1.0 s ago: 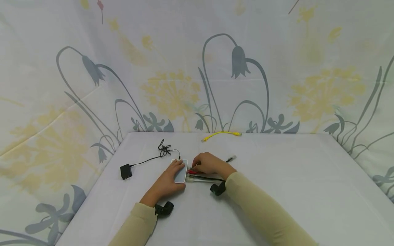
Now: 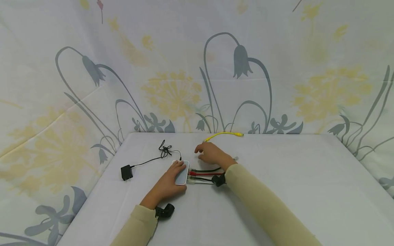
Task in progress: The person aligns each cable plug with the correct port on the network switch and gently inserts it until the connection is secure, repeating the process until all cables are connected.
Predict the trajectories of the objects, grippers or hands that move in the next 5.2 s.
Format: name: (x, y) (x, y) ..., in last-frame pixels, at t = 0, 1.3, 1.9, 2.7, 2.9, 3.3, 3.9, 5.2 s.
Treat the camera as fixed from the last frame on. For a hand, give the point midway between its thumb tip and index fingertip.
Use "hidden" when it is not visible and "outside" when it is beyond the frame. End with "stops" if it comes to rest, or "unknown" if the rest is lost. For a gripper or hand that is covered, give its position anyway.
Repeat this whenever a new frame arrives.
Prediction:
yellow network cable: (223, 133) (223, 133) (223, 133) (225, 136) (227, 139) (227, 141) (228, 146) (236, 155)
right hand: (198, 155) (206, 142) (208, 141) (211, 145) (210, 148) (208, 150) (205, 151) (206, 155)

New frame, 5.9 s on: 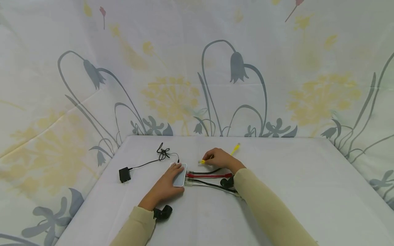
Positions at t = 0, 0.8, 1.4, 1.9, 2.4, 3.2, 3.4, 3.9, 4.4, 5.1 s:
yellow network cable: (229, 155) (222, 156) (221, 159) (220, 160) (219, 161) (216, 165) (215, 166) (215, 165) (215, 165) hidden
right hand: (205, 162) (204, 164) (202, 166) (201, 167) (198, 168) (196, 168) stops

